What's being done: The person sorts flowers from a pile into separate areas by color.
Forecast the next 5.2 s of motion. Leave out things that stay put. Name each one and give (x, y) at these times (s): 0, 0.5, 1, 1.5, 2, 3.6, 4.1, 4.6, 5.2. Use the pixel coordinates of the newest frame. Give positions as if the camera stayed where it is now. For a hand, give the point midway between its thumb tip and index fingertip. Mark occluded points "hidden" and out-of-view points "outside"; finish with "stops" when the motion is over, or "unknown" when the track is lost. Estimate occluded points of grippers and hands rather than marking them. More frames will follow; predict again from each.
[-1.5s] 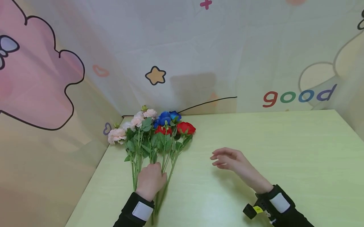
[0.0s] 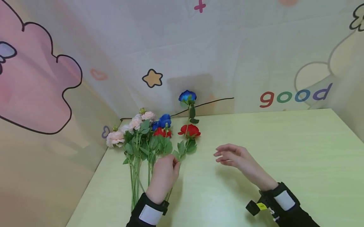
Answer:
blue rose with light-blue shading: (185, 136) (224, 128) (231, 127) (233, 127) (239, 127) hidden (311, 131) stops
left hand: (182, 162) (218, 158) (229, 161) (232, 164) (229, 157) (213, 147) (213, 148) (213, 149) (208, 148)
right hand: (219, 148) (231, 140) (231, 138) (229, 142) (237, 140) unknown

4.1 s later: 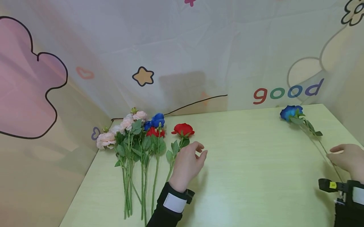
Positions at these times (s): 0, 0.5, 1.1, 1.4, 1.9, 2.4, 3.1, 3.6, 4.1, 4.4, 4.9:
red rose: (172, 164) (172, 164) (172, 164) (172, 164) (172, 164) (172, 164) (169, 163) (171, 163) (178, 156) (187, 147) (207, 135)
left hand: (207, 147) (207, 148) (203, 147) (197, 149) (176, 159) (170, 173) (166, 179) (169, 179) (178, 172) (190, 164) (209, 155)

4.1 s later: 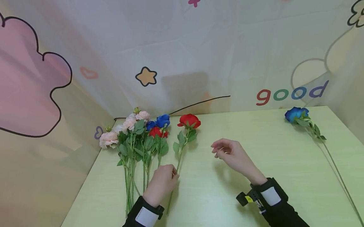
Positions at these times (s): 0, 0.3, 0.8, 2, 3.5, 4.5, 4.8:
red rose: (180, 156) (189, 148) (209, 134) (216, 138) (265, 137) (269, 150) (270, 151)
left hand: (180, 172) (192, 165) (212, 156) (219, 160) (226, 148) (226, 151) (226, 151)
right hand: (215, 147) (217, 146) (219, 141) (216, 145) (262, 141) (271, 149) (272, 149)

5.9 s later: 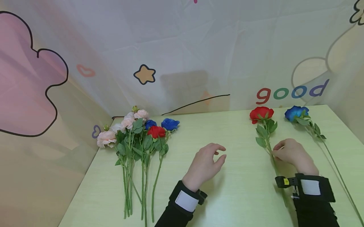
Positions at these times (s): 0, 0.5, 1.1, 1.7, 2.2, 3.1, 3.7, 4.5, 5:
pink flower sprig: (131, 146) (131, 146) (131, 146) (131, 146) (131, 146) (131, 146) (130, 148) (131, 147) (138, 143)
left hand: (225, 150) (221, 148) (211, 147) (182, 154) (151, 160) (134, 173) (134, 170) (141, 167) (150, 164)
right hand: (270, 149) (256, 136) (236, 133) (208, 139) (181, 148) (168, 161) (170, 159) (173, 160) (187, 156)

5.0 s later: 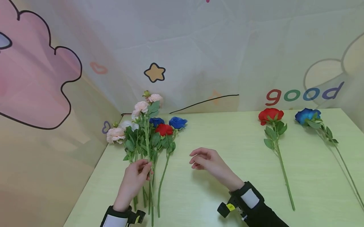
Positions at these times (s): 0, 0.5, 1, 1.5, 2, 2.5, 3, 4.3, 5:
pink flower sprig: (147, 140) (183, 135) (208, 129) (220, 134) (222, 137) (228, 139) (231, 146) (229, 152) (228, 152)
left hand: (158, 161) (189, 157) (212, 153) (222, 160) (227, 163) (218, 156) (214, 154) stops
right hand: (194, 154) (211, 149) (222, 141) (220, 142) (221, 145) (226, 144) (228, 150) (229, 161) (227, 161)

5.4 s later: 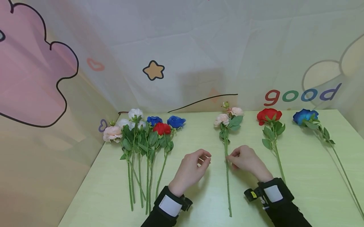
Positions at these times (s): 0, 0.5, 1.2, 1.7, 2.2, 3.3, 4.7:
solid blue rose: (166, 158) (166, 158) (166, 158) (166, 158) (166, 158) (165, 161) (186, 147)
left hand: (211, 155) (206, 152) (176, 157) (163, 168) (164, 176) (163, 175) (189, 164)
right hand: (227, 157) (225, 142) (210, 140) (193, 144) (189, 150) (191, 148) (207, 140)

